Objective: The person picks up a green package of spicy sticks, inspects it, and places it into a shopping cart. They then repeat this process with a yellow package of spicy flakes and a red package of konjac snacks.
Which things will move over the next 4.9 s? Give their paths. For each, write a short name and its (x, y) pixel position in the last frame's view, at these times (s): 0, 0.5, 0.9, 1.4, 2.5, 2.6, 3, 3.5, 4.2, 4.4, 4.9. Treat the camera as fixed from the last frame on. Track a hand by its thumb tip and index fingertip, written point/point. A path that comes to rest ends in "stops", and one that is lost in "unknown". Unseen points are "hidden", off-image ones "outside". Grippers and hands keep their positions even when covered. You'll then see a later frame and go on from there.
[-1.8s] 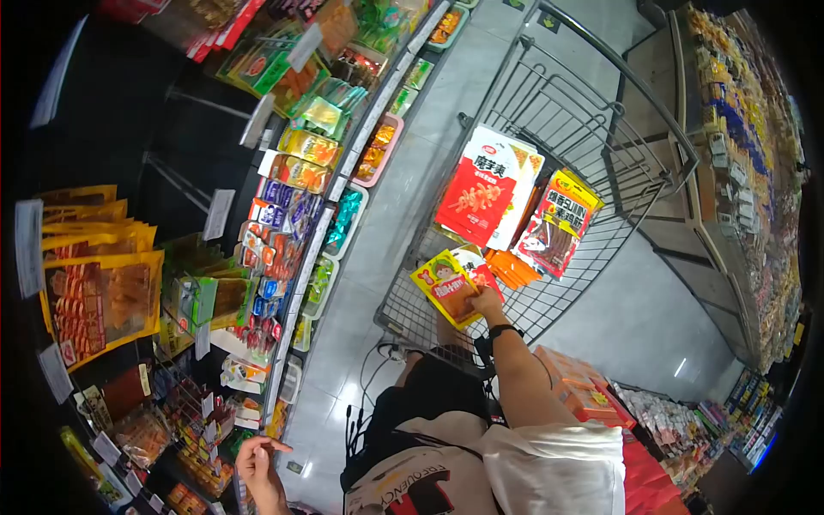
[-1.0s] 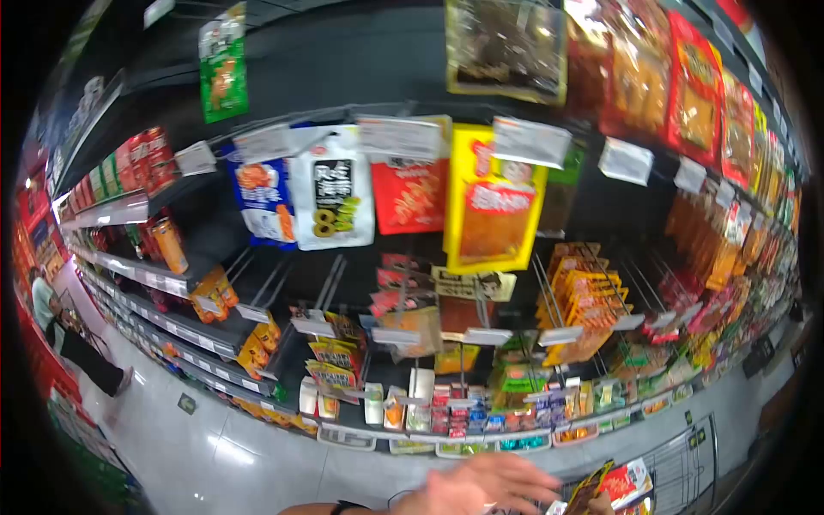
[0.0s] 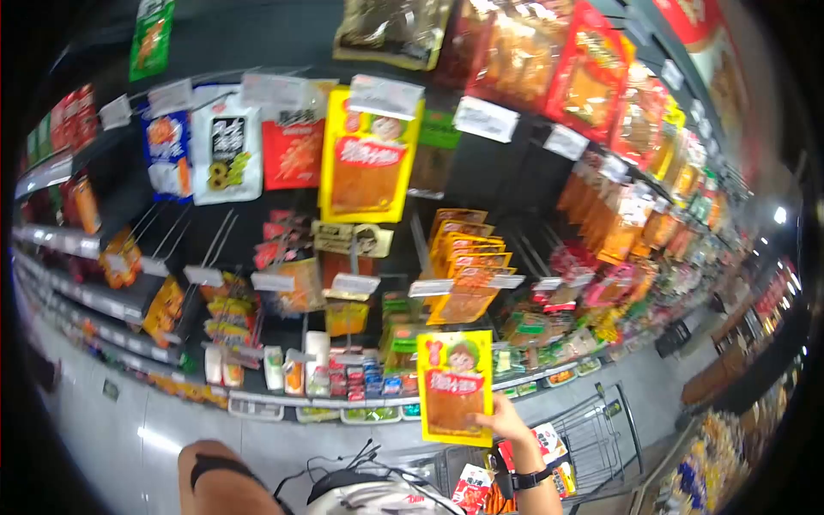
yellow spicy flakes package: (456, 388) (460, 345) (439, 317) (402, 260) (379, 189) (378, 186) (374, 175) (374, 163) stops
left hand: (421, 487)/(454, 433) (539, 436)/(539, 416) (574, 488)/(548, 493) (334, 192)/(337, 193) (338, 128)/(349, 130) (342, 128)/(350, 133) (331, 137)/(331, 139) (243, 190)/(244, 215) (344, 189)/(327, 228) (376, 219)/(356, 240) (465, 326)/(462, 339)
right hand: (472, 418)/(470, 407) (482, 381)/(478, 364) (462, 359)/(458, 338) (424, 307)/(420, 284) (405, 139)/(398, 146) (404, 139)/(397, 148) (420, 150)/(414, 159) (573, 209)/(546, 196) (585, 257)/(568, 249) (580, 327)/(570, 327) (499, 484)/(494, 486)

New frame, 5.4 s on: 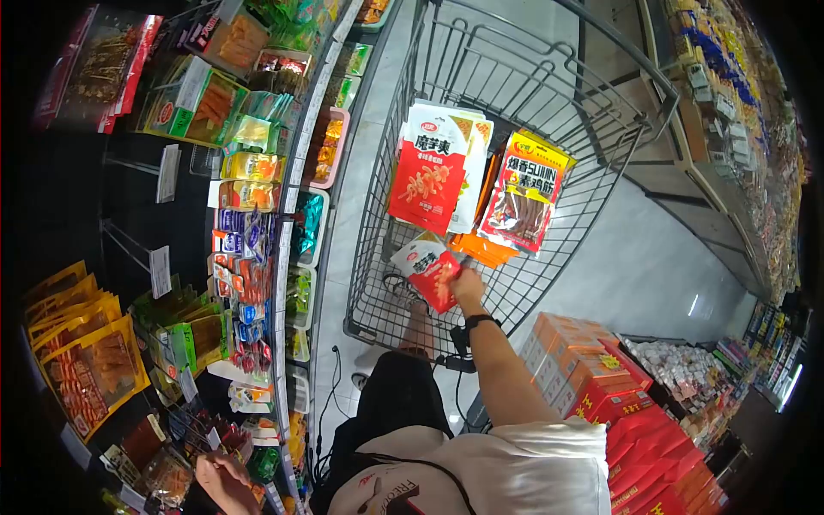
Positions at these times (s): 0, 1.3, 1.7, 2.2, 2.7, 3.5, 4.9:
red and white konjac snack package: (429, 270) outside outside hidden hidden hidden hidden
left hand: (205, 461)/(224, 471) outside outside unknown
right hand: (453, 279)/(464, 270) outside outside unknown

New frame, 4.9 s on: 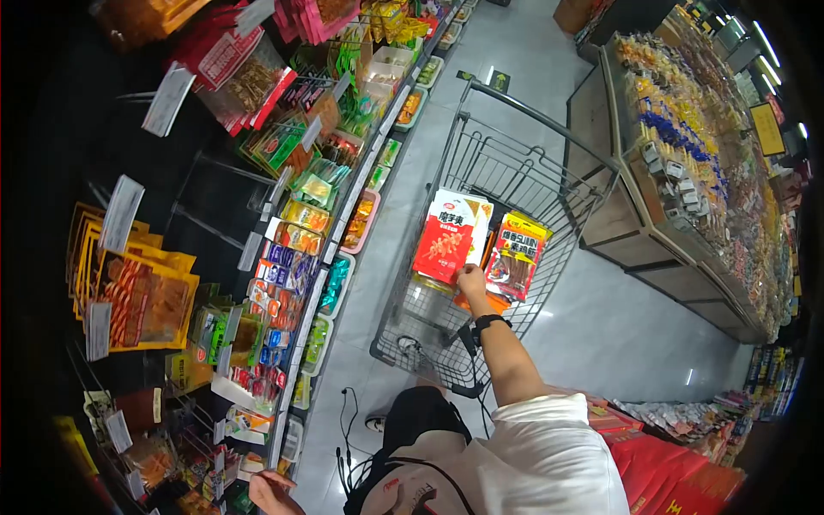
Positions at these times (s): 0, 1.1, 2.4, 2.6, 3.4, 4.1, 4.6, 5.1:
red and white konjac snack package: (447, 238) (462, 314) (230, 507) (214, 513) outside outside stops
right hand: (458, 271)/(464, 269) (475, 336)/(481, 333) outside/(217, 512) outside unknown

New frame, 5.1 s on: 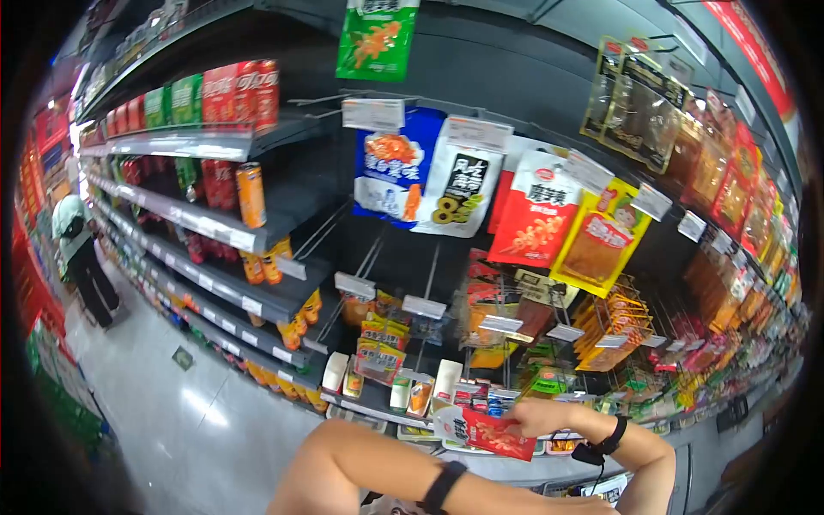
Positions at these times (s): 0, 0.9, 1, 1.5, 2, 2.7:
red and white konjac snack package: (487, 431) (493, 354) (504, 347) (561, 253) (561, 222) (551, 215)
left hand: outside (453, 331)/(448, 305) (479, 318)/(475, 295) (549, 215)/(546, 204) (553, 174)/(551, 163) (541, 170)/(535, 146)
right hand: (512, 428)/(508, 424) (523, 398)/(514, 389) (530, 392)/(521, 382) (590, 233)/(578, 232) (597, 190)/(585, 188) (581, 186)/(574, 183)

